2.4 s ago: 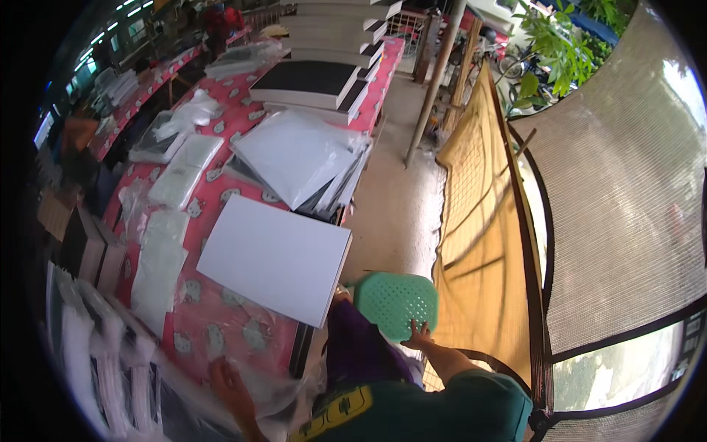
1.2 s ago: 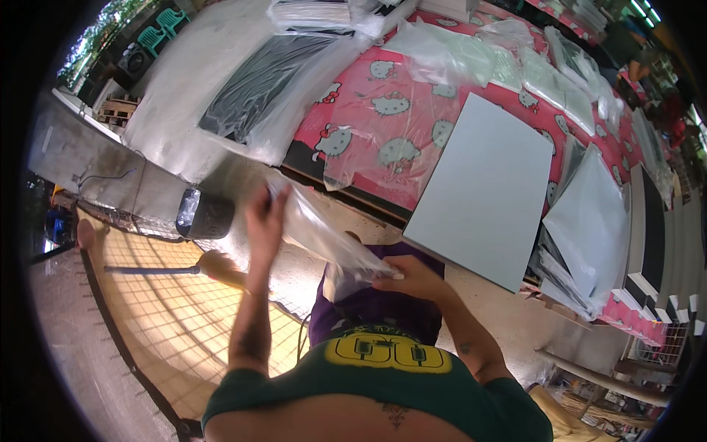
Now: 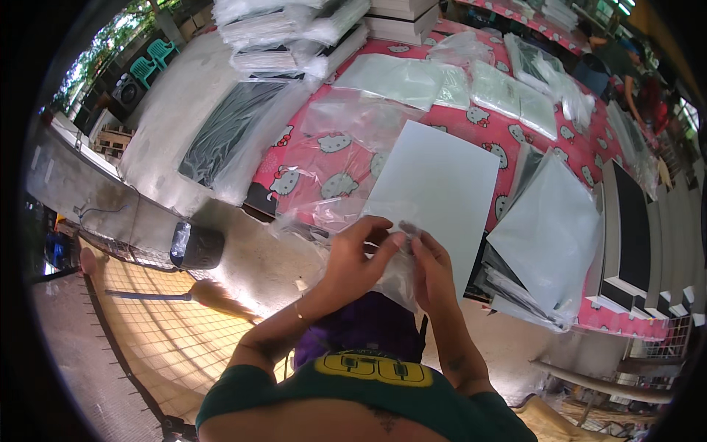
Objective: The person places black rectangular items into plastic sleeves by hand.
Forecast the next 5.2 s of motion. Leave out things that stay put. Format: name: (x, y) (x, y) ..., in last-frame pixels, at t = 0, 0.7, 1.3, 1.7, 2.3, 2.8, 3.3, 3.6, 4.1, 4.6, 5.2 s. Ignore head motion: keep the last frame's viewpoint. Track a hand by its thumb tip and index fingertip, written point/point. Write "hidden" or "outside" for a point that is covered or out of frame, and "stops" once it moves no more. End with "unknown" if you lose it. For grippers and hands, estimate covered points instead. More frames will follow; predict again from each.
clear plastic sleeve: (348, 234) (324, 241) (347, 272) (377, 272) (362, 303) (426, 322) (375, 304) (376, 317) (386, 311) (467, 103) (454, 83)
black and white rectangular board: (436, 193) (436, 193) (436, 193) (436, 193) (436, 193) (436, 193) (436, 193) (436, 193) (421, 239) (467, 99) (452, 80)
left hand: (398, 235)/(389, 230) (361, 275)/(358, 252) (331, 269)/(339, 266) (341, 257)/(346, 233) (302, 243)/(316, 236) (364, 284)/(378, 288) (286, 267)/(307, 257) (321, 284)/(319, 281) (313, 270)/(320, 262) (338, 109)/(350, 91) (385, 115)/(385, 101)
right hand: (419, 234)/(403, 227) (395, 265)/(389, 258) (401, 284)/(404, 265) (417, 279)/(424, 270) (431, 343)/(430, 336) (493, 327)/(482, 304) (441, 348)/(434, 325) (436, 338)/(438, 325) (457, 329)/(468, 313) (552, 202)/(545, 186) (510, 218)/(499, 212)

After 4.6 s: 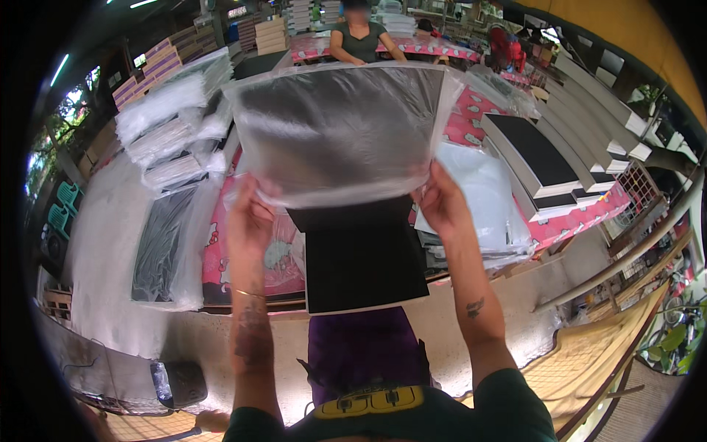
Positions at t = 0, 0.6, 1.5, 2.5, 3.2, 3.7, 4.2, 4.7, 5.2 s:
clear plastic sleeve: (342, 135) (327, 127) (465, 199) (460, 202) stops
black and white rectangular board: (342, 135) (327, 127) (465, 199) (460, 202) stops
clear plastic sleeve: (276, 252) (276, 252) (276, 252) (265, 245) (298, 293) (312, 321) (334, 313) (382, 313) (372, 317)
left hand: (252, 184)/(255, 167) (288, 174)/(283, 165) (431, 225)/(417, 221) (266, 272)/(261, 269) (310, 298)/(307, 301) (288, 320)/(288, 318) (273, 324)/(273, 304) (345, 325)/(356, 327) (306, 334)/(328, 331)
right hand: (438, 165)/(427, 158) (420, 201)/(410, 203) (511, 235)/(516, 234) (359, 290)/(349, 297) (350, 297)/(347, 284) (371, 309)/(357, 290) (430, 290)/(428, 273) (421, 312)/(411, 304) (451, 296)/(426, 289)

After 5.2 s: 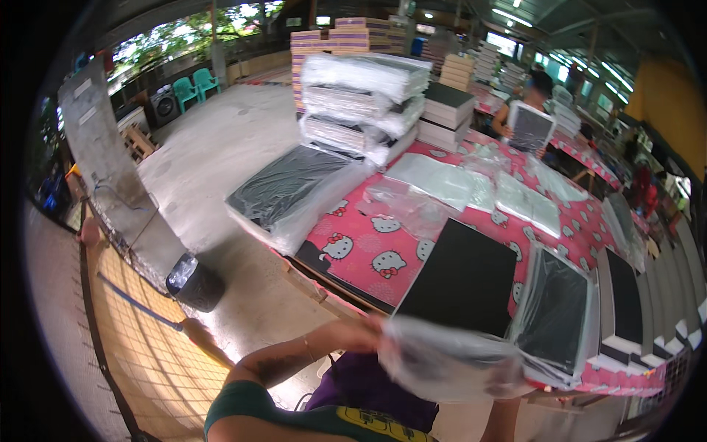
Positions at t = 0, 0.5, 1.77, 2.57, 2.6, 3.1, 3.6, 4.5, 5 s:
clear plastic sleeve: (453, 359) (436, 363) (486, 210) (485, 182) (485, 184) (481, 178) (559, 230) (555, 313) (555, 313)
black and white rectangular board: (462, 282) (462, 282) (483, 209) (484, 182) (485, 184) (480, 178) (559, 230) (555, 313) (555, 313)
clear plastic sleeve: hidden hidden hidden hidden hidden hidden (412, 217) (389, 272) (502, 319)
bundle of clear plastic sleeves: (431, 180) (431, 180) (431, 180) (431, 180) (431, 180) (431, 180) (431, 180) (431, 180) (387, 207)
left hand: (384, 340)/(400, 349) (369, 327)/(374, 324) (394, 192)/(407, 181) (441, 215)/(445, 208) (445, 216)/(448, 210) (440, 210)/(440, 205) (483, 310)/(483, 313) (410, 287)/(414, 284) (385, 224)/(384, 212)
right hand: (508, 379)/(493, 363) (504, 393)/(491, 375) (572, 266)/(567, 250) (540, 305)/(544, 294) (542, 306)/(550, 292) (560, 304)/(562, 297) (577, 299)/(586, 300) (422, 282)/(404, 276) (529, 308)/(519, 305)

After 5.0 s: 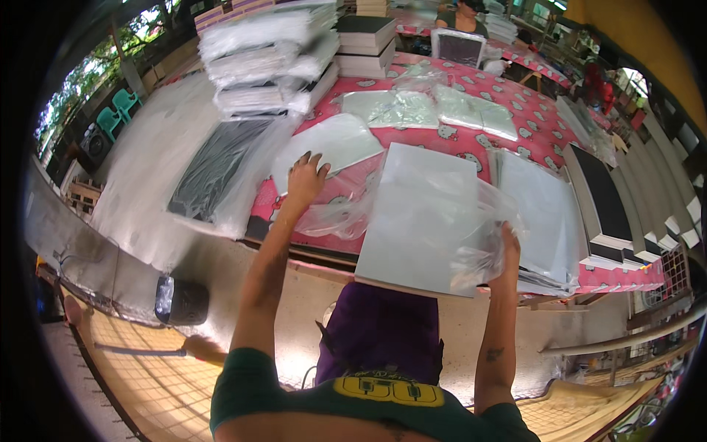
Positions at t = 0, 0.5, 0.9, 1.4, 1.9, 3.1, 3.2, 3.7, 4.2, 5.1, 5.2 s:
clear plastic sleeve: (481, 238) (438, 229) (427, 242) (470, 226) (490, 276) (396, 318) (409, 308) (425, 315) (457, 118) (467, 201) (464, 203)
black and white rectangular board: (422, 219) (422, 219) (422, 219) (422, 219) (422, 219) (422, 219) (422, 219) (430, 254) (450, 121) (461, 204) (459, 207)
left hand: (328, 168)/(323, 155) (414, 216)/(410, 220) (366, 241)/(378, 232) (395, 237)/(415, 228) (385, 297)/(389, 279) (329, 295)/(339, 282) (336, 289)/(344, 267) (325, 281)/(325, 267) (361, 152)/(363, 147) (394, 230)/(397, 223) (393, 231)/(395, 225)
right hand: (507, 221)/(495, 219) (452, 250)/(450, 243) (480, 257)/(478, 228) (524, 224)/(529, 228) (565, 267)/(547, 252) (454, 328)/(460, 314) (462, 321)/(475, 298) (497, 323)/(503, 295) (518, 186)/(509, 178) (487, 267)/(502, 250) (492, 269)/(506, 259)

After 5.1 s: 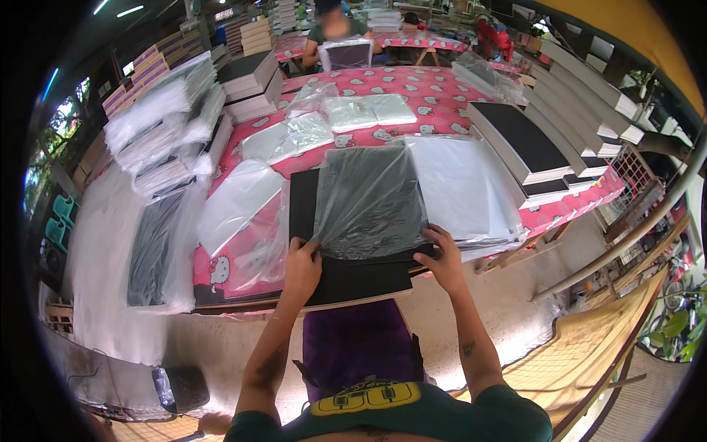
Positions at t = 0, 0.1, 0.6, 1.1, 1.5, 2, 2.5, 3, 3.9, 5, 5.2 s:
clear plastic sleeve: (370, 201) (369, 205) (389, 203) (455, 186) stops
black and white rectangular board: (370, 206) (369, 209) (390, 210) (462, 190) stops
bundle of clear plastic sleeves: (237, 204) (237, 204) (237, 204) (237, 204) (237, 204) (252, 224) (260, 226) (247, 222) (262, 232) (227, 154) (237, 211)
clear plastic sleeve: hidden hidden hidden (233, 271) (233, 271) (233, 271) (233, 271) (239, 217) (269, 223) (313, 205) (343, 218)
left hand: (316, 254)/(317, 247) (313, 255)/(313, 249) (347, 263)/(346, 255) (428, 240)/(431, 234) (293, 209)/(289, 201) (258, 220)/(257, 220) (227, 213)/(221, 214) (279, 244)/(276, 230) (283, 225)/(282, 208) (228, 202)/(238, 185) (255, 269)/(255, 258)
right hand: (417, 254)/(425, 232) (424, 253)/(434, 239) (454, 236)/(463, 234) (505, 235)/(513, 237) (511, 237)/(523, 234) (303, 229)/(317, 211) (284, 222)/(288, 207) (281, 205)/(281, 202) (312, 211)/(309, 205) (381, 183)/(385, 175) (400, 199)/(402, 188)

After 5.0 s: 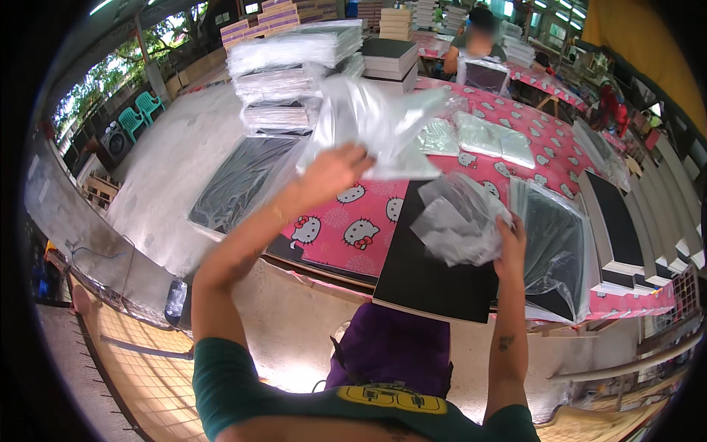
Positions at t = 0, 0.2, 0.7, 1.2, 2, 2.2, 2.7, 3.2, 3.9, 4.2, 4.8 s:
bundle of clear plastic sleeves: (370, 127) (353, 183) (352, 194) (353, 198) (348, 195) (355, 196) stops
clear plastic sleeve: (462, 219) (482, 241) (481, 267) (464, 266) (467, 279) (485, 282) (502, 265) (498, 270) (459, 258) (432, 270) (437, 281)
left hand: (353, 173)/(370, 161) (346, 244)/(350, 234) (340, 183)/(325, 171) (333, 146)/(326, 140) (372, 178)/(362, 156) (429, 229)/(426, 195) (445, 221)/(449, 209) (458, 243)/(457, 243) (436, 265)/(441, 254) (430, 272)/(428, 263) (425, 270)/(419, 271)
right hand: (500, 217)/(503, 210) (510, 240)/(514, 229) (511, 252)/(508, 244) (490, 263)/(493, 256) (495, 287)/(493, 274) (500, 270)/(495, 263) (523, 250)/(514, 244) (474, 254)/(476, 253) (448, 263)/(444, 249) (462, 269)/(461, 258) (441, 287)/(445, 274)

